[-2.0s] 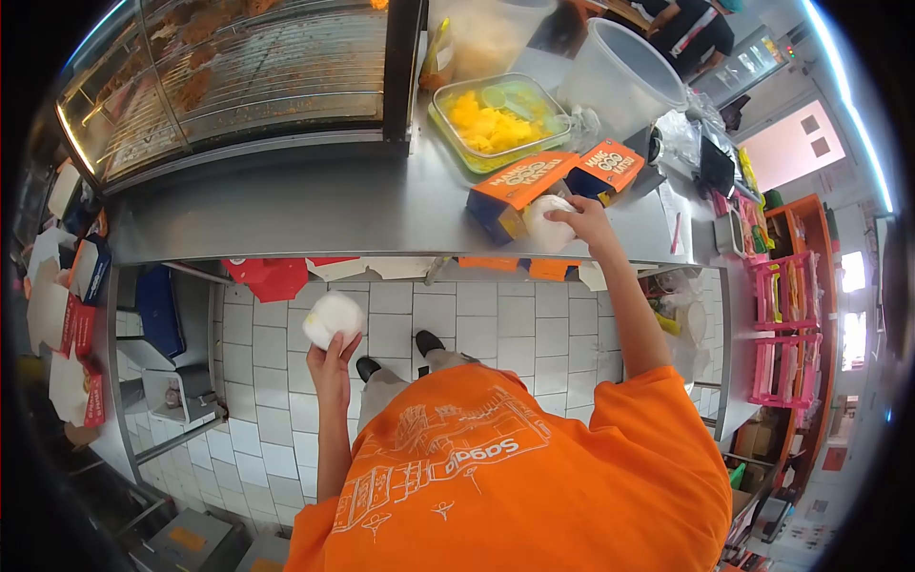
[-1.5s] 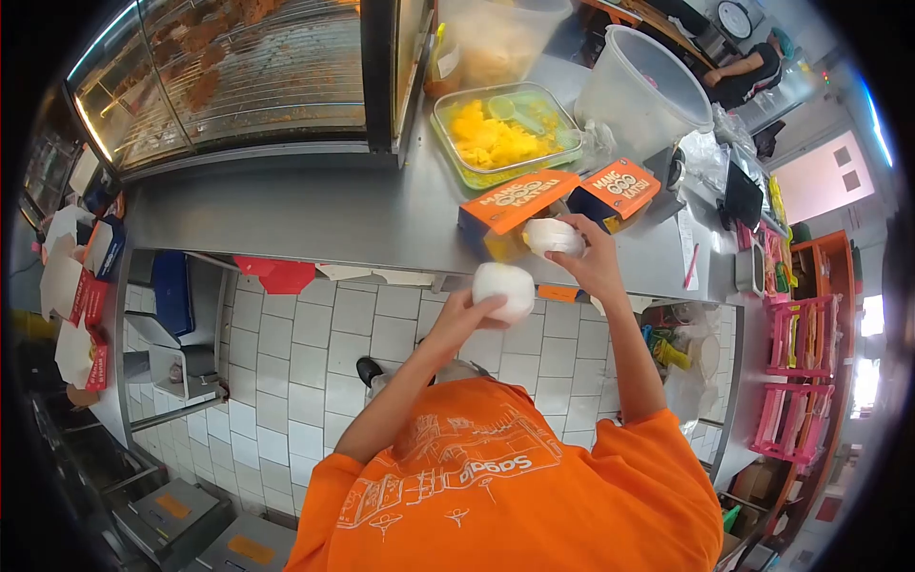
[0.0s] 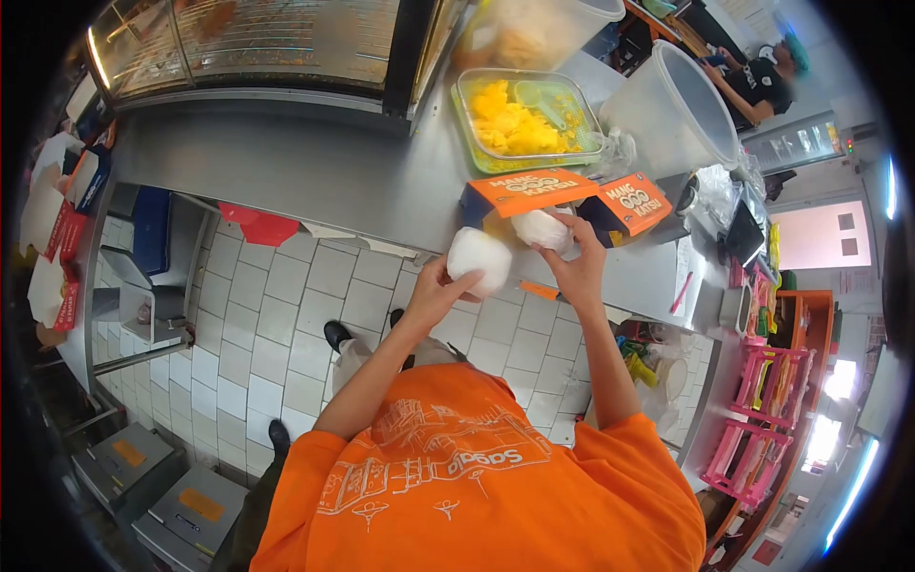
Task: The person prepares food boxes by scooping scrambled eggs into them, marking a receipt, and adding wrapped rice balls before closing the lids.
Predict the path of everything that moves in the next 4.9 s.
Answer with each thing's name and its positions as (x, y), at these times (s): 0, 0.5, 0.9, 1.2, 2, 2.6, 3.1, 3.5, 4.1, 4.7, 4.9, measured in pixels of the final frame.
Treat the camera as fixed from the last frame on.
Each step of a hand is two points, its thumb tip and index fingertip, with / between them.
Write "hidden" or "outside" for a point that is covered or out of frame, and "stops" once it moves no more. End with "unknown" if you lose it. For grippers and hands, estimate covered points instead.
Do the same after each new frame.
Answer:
plain white wrapped rice ball: (479, 260) (314, 300) (175, 375) (128, 349) (78, 264) (79, 264) (79, 264) (79, 264) hidden hidden hidden
plain white wrapped rice ball: (542, 229) (452, 292) (164, 305) (134, 300) (85, 234) (85, 237) (85, 237) (85, 237) hidden hidden hidden
left hand: (480, 272)/(479, 257) (318, 319)/(304, 296) (173, 381)/(173, 373) (127, 355)/(128, 350) (74, 269)/(76, 277) (95, 329)/(101, 329) (199, 509)/(191, 491) (264, 407)/(283, 400) (229, 362)/(235, 366) (203, 365)/(206, 365) (177, 365)/(184, 366)
right hand: (539, 248)/(555, 218) (468, 291)/(463, 268) (161, 293)/(166, 283) (130, 290)/(137, 283) (83, 227)/(88, 216) (78, 265)/(77, 260) (161, 384)/(162, 377) (146, 323)/(147, 319) (167, 321)/(165, 318) (162, 322)/(161, 315) (145, 322)/(144, 313)

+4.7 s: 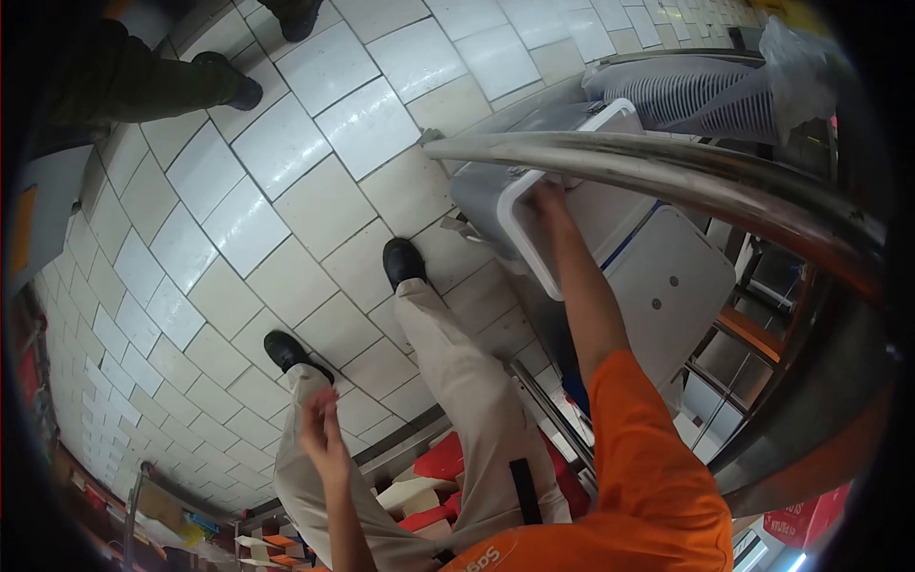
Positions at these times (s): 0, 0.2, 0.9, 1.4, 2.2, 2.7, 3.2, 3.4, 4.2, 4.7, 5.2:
rice ball in red-printed paper: hidden (572, 204) (337, 388) (341, 411) hidden hidden outside outside outside outside outside
rice ball in red-printed paper: hidden hidden hidden (570, 186) hidden hidden outside outside outside outside outside
left hand: (332, 407)/(328, 392) (379, 345)/(368, 319) (336, 385)/(333, 370) (337, 410)/(334, 389) unknown
right hand: (526, 177)/(536, 171) (572, 207)/(582, 202) (550, 164)/(564, 152) (556, 185)/(574, 182) unknown

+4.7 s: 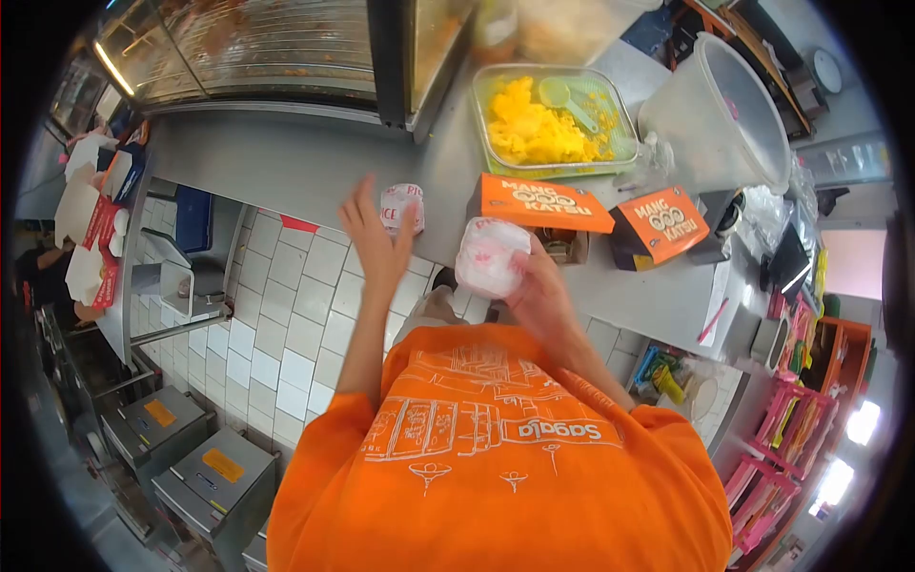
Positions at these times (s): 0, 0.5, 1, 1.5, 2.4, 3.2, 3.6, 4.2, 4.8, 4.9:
rice ball in red-printed paper: (493, 257) (419, 251) (400, 240) (374, 215) (377, 219) (355, 229) (330, 223) (313, 194) stops
left hand: (414, 208)/(385, 183) (357, 239)/(408, 210) (342, 216)/(383, 181) (332, 201)/(362, 168) (360, 238)/(365, 195) (318, 258)/(354, 203) (287, 251)/(315, 203) (306, 208)/(288, 202) (286, 205)/(289, 196) (292, 212)/(294, 204)
right hand: (517, 252)/(502, 231) (430, 273)/(438, 239) (402, 248)/(426, 239) (461, 215)/(478, 204) (430, 146)/(433, 142) (400, 147)/(401, 142) (330, 183)/(334, 148) (325, 172)/(325, 159) (343, 220)/(334, 207) (340, 227)/(332, 214)

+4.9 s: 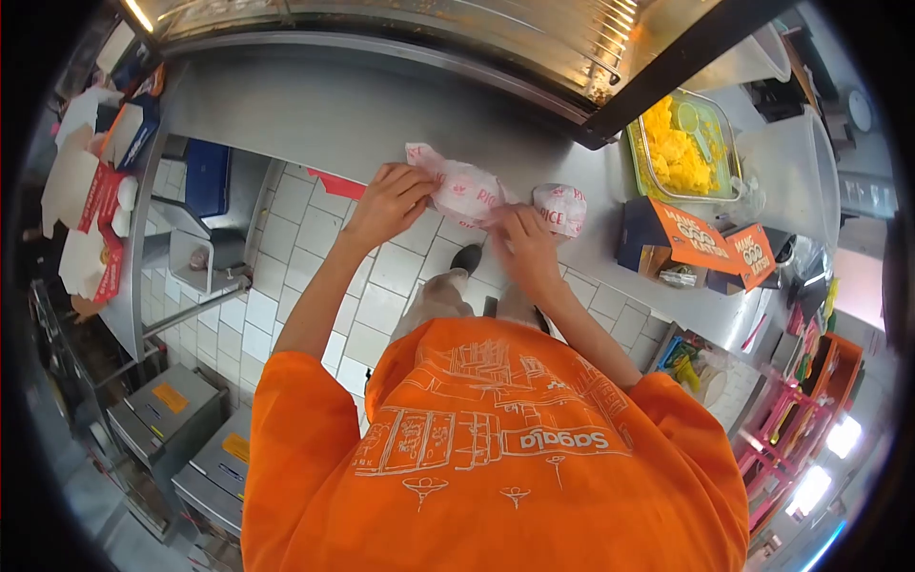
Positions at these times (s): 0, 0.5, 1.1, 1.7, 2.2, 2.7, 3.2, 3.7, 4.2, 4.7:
rice ball in red-printed paper: (466, 192) (470, 192) (483, 203) (582, 268) (687, 355) (735, 308) (687, 254) (677, 255) stops
left hand: (423, 199)/(433, 190) (437, 184)/(444, 175) (449, 210)/(448, 195) (550, 254)/(575, 246) (677, 344)/(686, 322) (685, 292)/(691, 266) (676, 302)/(689, 289) (677, 300)/(693, 286) (674, 301)/(692, 290) (678, 302)/(696, 294)
right hand: (502, 230)/(498, 215) (498, 209)/(505, 193) (504, 192)/(505, 184) (610, 254)/(586, 250) (699, 345)/(675, 326) (732, 309)/(727, 294) (688, 243)/(689, 230) (681, 235)/(683, 225) (683, 236)/(688, 222) (689, 236)/(689, 225)

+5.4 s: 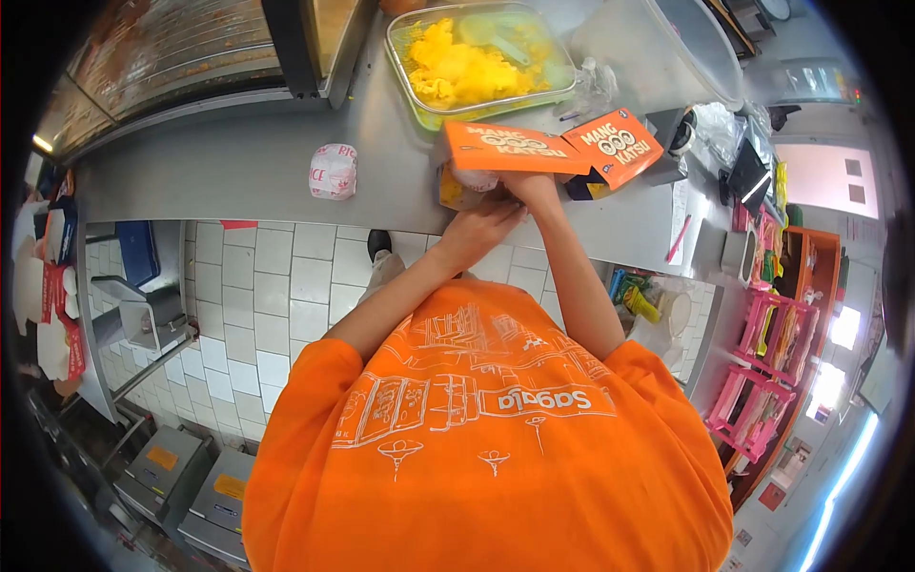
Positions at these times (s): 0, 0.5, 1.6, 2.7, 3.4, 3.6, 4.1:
rice ball in red-printed paper: (476, 179) (489, 179) (493, 159) (504, 157) (504, 163) (516, 167) (501, 164)
orange and navy Mang Katsu box: (509, 162) (515, 163) (498, 158) (513, 155) (511, 155) (514, 152) (527, 157)
left hand: (504, 228)/(524, 211) (479, 211)/(487, 189) (481, 184)/(498, 127) (491, 181)/(503, 122) (490, 183)/(512, 131) (502, 181)/(527, 133) (488, 181)/(499, 150)
right hand: (492, 155)/(499, 142) (540, 208)/(548, 192) (514, 189)/(527, 166) (545, 174)/(553, 172) (525, 173)/(539, 172) (536, 172)/(547, 171) (553, 190)/(570, 167)

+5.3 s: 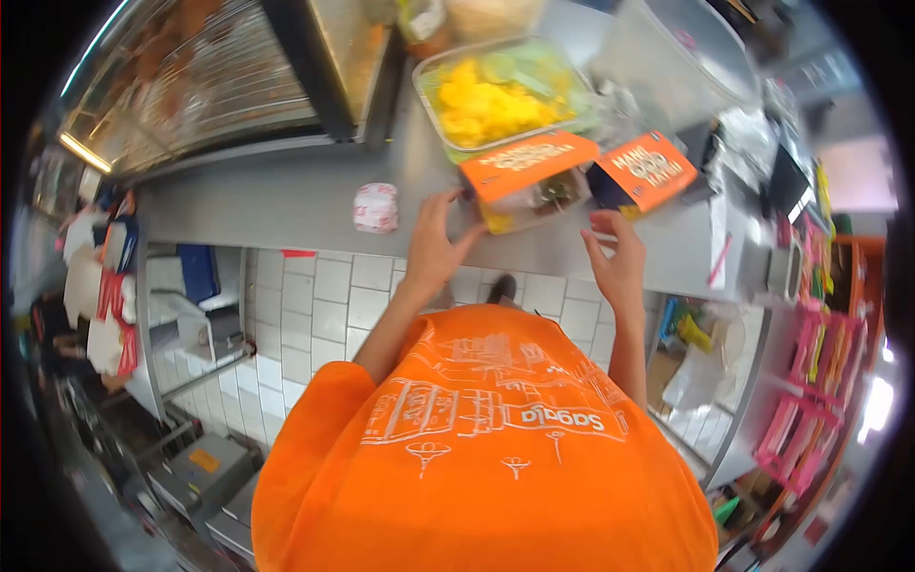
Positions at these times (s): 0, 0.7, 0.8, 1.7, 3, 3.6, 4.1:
rice ball in red-printed paper: (376, 207) (556, 278) (632, 277) (643, 174) (639, 177) (654, 172) (654, 172)
orange and navy Mang Katsu box: (642, 174) (642, 174) (642, 174) (655, 172) (662, 169) (660, 172) (650, 167)
left hand: (471, 218)/(453, 190) (565, 297)/(551, 247) (607, 280)/(611, 228) (634, 155)/(631, 147) (643, 154)/(643, 144) (641, 153)/(648, 140) (621, 162)/(617, 148)
right hand: (590, 232)/(596, 220) (586, 267)/(580, 256) (649, 269)/(643, 259) (659, 182)/(656, 159) (645, 168)/(644, 154) (711, 180)/(709, 172) (696, 174)/(702, 155)

